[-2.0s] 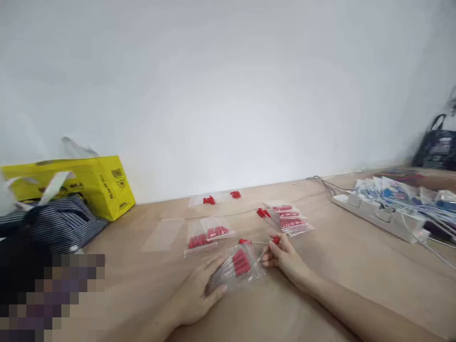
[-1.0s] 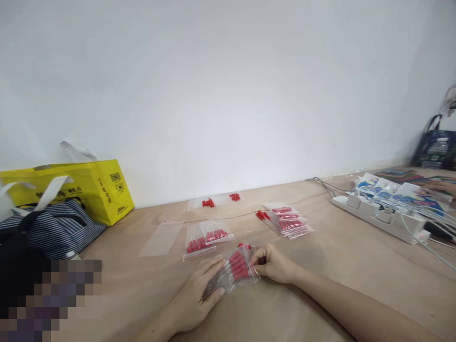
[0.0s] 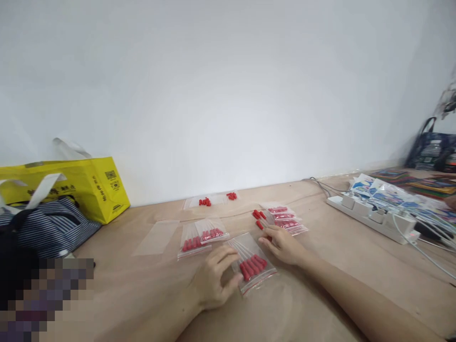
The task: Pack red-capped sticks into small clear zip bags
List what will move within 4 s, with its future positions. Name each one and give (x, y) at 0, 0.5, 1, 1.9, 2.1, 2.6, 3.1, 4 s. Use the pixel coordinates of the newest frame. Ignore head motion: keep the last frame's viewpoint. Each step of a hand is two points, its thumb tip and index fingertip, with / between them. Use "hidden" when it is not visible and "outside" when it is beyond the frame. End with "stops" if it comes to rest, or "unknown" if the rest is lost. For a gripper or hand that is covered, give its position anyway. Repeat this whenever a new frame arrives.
clear zip bag full of red-capped sticks: (249, 262) (242, 250) (240, 248) (239, 246) (239, 246) (238, 247) (240, 248) (238, 262)
left hand: (234, 265)/(241, 255) (234, 265)/(237, 271) (233, 266)/(234, 262) (228, 259)/(233, 261) (238, 260)/(242, 260) (238, 259)/(243, 260) (240, 260)/(244, 263) (224, 252)/(226, 246)
right hand: (262, 236)/(262, 241) (255, 260)/(257, 256) (257, 261)/(251, 263) (258, 254)/(254, 257) (253, 257)/(254, 262) (252, 258)/(247, 260) (251, 260)/(247, 262) (262, 268)/(263, 279)

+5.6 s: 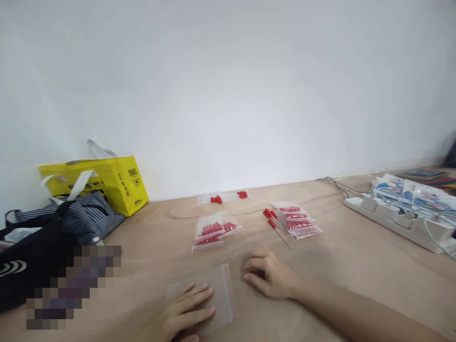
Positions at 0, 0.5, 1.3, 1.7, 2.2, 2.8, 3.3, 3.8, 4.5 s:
small clear zip bag: hidden (228, 268) (237, 262) (239, 269) stops
red-capped clear stick: (279, 234) (279, 234) (277, 233) (270, 228) (271, 234) (239, 264) stops
red-capped clear stick: (279, 221) (279, 221) (279, 221) hidden hidden hidden hidden (269, 224) (268, 233)
red-capped clear stick: hidden hidden hidden hidden hidden hidden hidden (266, 225) (263, 234)
pair of red-capped clear sticks: (274, 221) (274, 221) (274, 221) (274, 221) (274, 221) (274, 221) (271, 219) (264, 225) (257, 234)
right hand: (249, 275)/(248, 276) (259, 291)/(252, 275) (269, 234)/(267, 234) (274, 228)/(269, 222) (273, 224)/(278, 214) (249, 258)/(252, 258) (270, 220)/(269, 217) (264, 222)/(269, 220) (266, 233)/(263, 232)

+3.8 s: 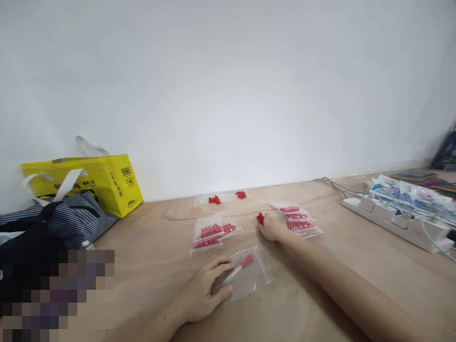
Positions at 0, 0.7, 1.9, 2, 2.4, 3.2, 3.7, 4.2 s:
red-capped clear stick: (269, 224) (268, 234) (280, 235) (279, 237) (276, 248) (260, 259) (246, 265) (241, 272)
red-capped clear stick: (266, 225) (264, 235) (278, 241) (272, 238) stops
pair of red-capped clear sticks: (264, 225) (257, 235) stops
right hand: (264, 223)/(268, 221) (266, 233)/(263, 233) (277, 226)/(282, 235) (278, 223)/(282, 233) (275, 249)/(282, 256) (265, 266)/(257, 269) (251, 269)/(257, 262) (271, 228)/(272, 231)

